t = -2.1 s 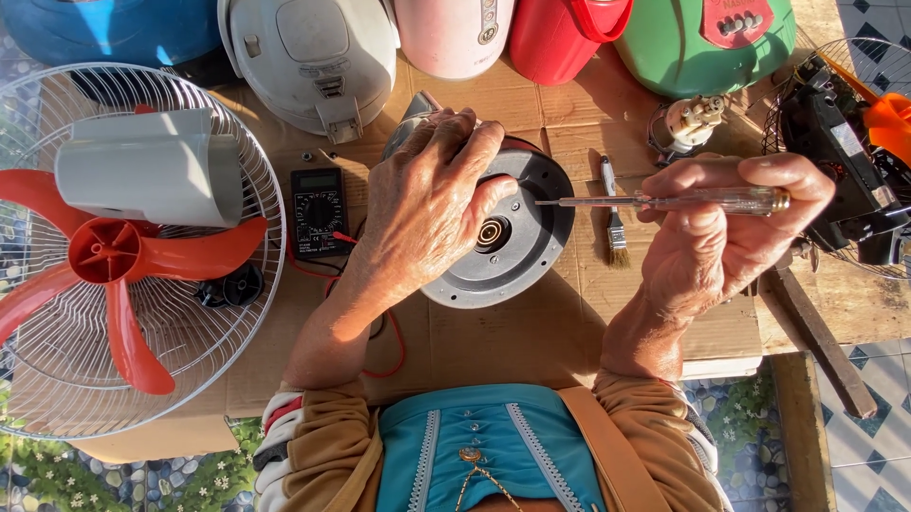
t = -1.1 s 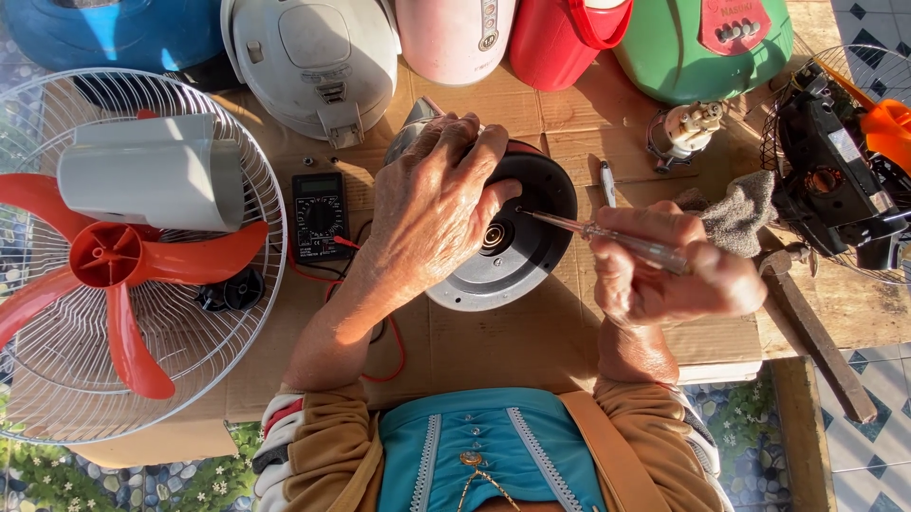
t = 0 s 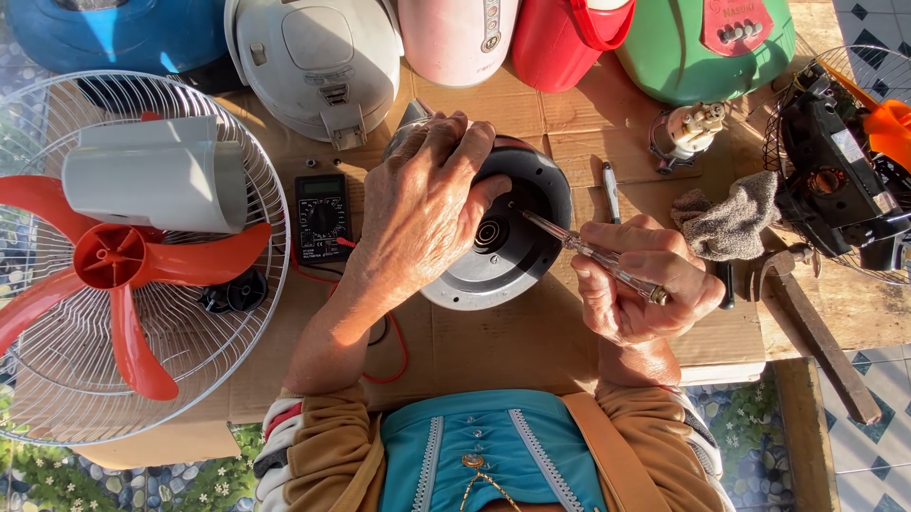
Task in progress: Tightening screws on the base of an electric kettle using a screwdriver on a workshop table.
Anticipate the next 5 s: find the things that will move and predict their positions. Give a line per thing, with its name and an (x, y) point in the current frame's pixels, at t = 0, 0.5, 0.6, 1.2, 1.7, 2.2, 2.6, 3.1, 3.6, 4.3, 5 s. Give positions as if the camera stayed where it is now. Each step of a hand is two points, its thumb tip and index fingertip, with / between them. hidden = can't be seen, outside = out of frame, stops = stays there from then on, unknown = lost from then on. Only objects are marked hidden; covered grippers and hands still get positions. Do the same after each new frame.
clear-handled screwdriver: (598, 257) (603, 250) (603, 250) (592, 227) (605, 197) (587, 210) (599, 209) (595, 210) (604, 203) (619, 193) (555, 177)
round dark kettle base plate: (490, 230) (490, 229) (490, 229) (486, 217) (481, 212) (477, 205) (486, 212) (478, 214) (486, 212) (488, 220) (488, 246)
left hand: (512, 175)/(482, 133) (505, 175)/(484, 132) (506, 176)/(484, 132) (503, 160)/(479, 128) (496, 149)/(465, 120) (470, 148)/(463, 109) (485, 161)/(463, 119) (467, 156)/(463, 121) (472, 158)/(471, 115) (472, 168)/(472, 121) (481, 202)/(471, 161)
right hand: (586, 260)/(646, 269) (592, 251)/(660, 264) (594, 250)/(660, 265) (582, 238)/(608, 236) (629, 211)/(628, 205) (599, 241)/(603, 217) (592, 225)/(621, 216) (602, 226)/(621, 223) (627, 200)/(654, 204) (636, 189)/(671, 180) (513, 214)/(523, 156)

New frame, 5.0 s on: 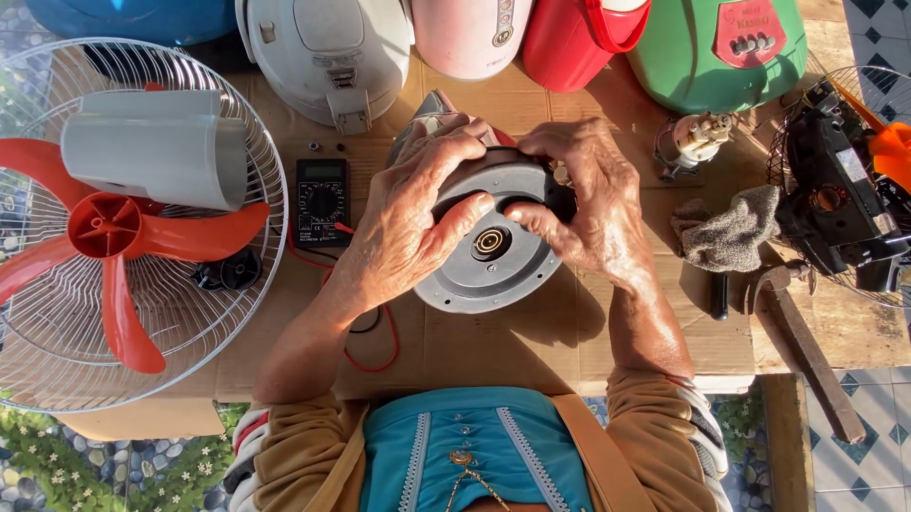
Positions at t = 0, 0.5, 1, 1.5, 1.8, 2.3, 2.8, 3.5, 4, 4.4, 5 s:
clear-handled screwdriver: (562, 172) (569, 172) (575, 171) (575, 178) (580, 181) (570, 175) (577, 199) (719, 209) (605, 219) stops
round dark kettle base plate: (490, 238) (490, 230) (495, 225) (498, 230) (505, 229) (490, 229) (472, 219) stops
pink electric kettle body: (467, 142) (463, 135) (470, 129) (472, 134) (471, 134) (463, 135) (446, 124) stops
left hand: (486, 192)/(479, 150) (465, 201)/(445, 149) (464, 197)/(449, 135) (474, 201)/(458, 145) (486, 200)/(468, 144) (469, 195)/(443, 143) (442, 185)/(411, 139) (443, 180)/(412, 139) stops
right hand: (517, 207)/(531, 149) (519, 185)/(534, 137) (527, 176)/(543, 133) (526, 186)/(542, 134) (537, 182)/(547, 136) (530, 178)/(536, 136) (520, 197)/(539, 157) (707, 209)/(698, 156) (654, 254)/(630, 231) (648, 242)/(640, 222) (648, 237)/(637, 223)

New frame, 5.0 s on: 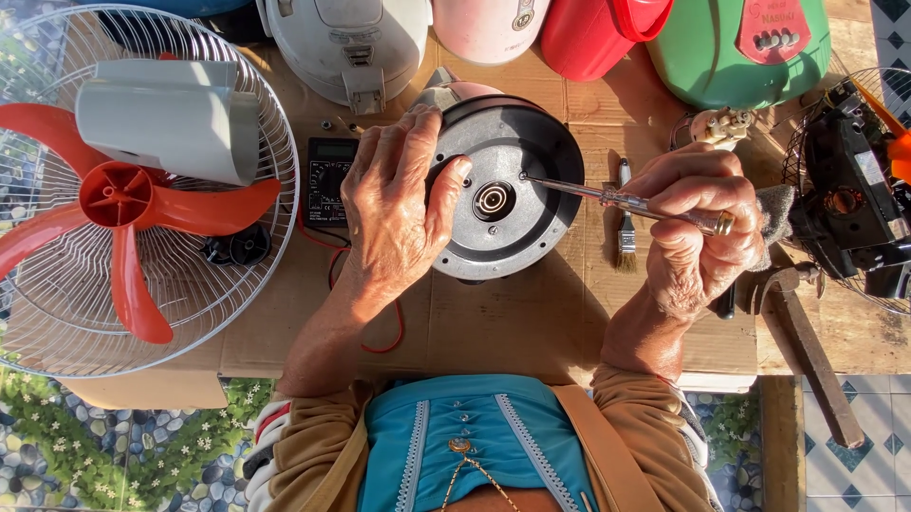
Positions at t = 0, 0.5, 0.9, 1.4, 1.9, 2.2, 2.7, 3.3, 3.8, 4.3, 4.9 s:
clear-handled screwdriver: (632, 203) (602, 216) (581, 210) (586, 218) (572, 238) (586, 234) (609, 229) (542, 223) (524, 218) hidden hidden
left hand: (463, 157)/(438, 116) (466, 156)/(439, 116) (471, 158)/(446, 119) (469, 157)/(444, 117) (465, 150)/(444, 112) (474, 157)/(452, 118) (457, 154)/(430, 110) (459, 159)/(443, 117) (458, 156)/(442, 119) (459, 160)/(433, 120) (451, 156)/(420, 110)
right hand: (669, 224)/(657, 211) (618, 241)/(626, 255) (593, 238)/(614, 251) (629, 236)/(608, 245) (577, 253)/(577, 262) (563, 240)/(626, 243) (625, 260)/(608, 264) (542, 240)/(555, 233) (540, 239)/(542, 233) (564, 173)/(599, 119) (535, 152)/(550, 122)

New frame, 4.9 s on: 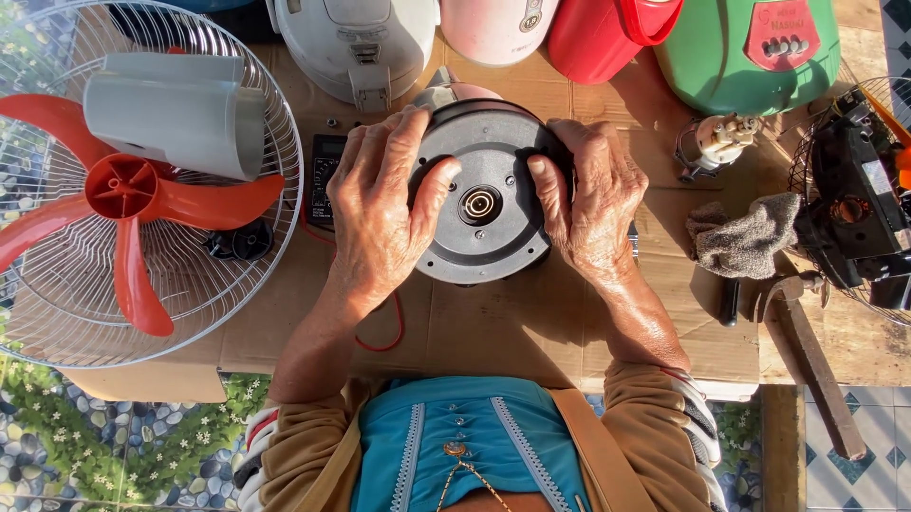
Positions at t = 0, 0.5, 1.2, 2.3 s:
clear-handled screwdriver: hidden hidden (566, 195) (561, 135)
round dark kettle base plate: (480, 199) (470, 203) (470, 203) (452, 170)
pink electric kettle body: (467, 98) (461, 99) (458, 98) (490, 238)
left hand: (454, 158)/(423, 111) (447, 153)/(413, 115) (443, 160)/(411, 121) (413, 113)/(383, 86)
right hand: (539, 155)/(554, 125) (542, 168)/(541, 130) (517, 172)/(546, 133) (548, 135)/(543, 114)

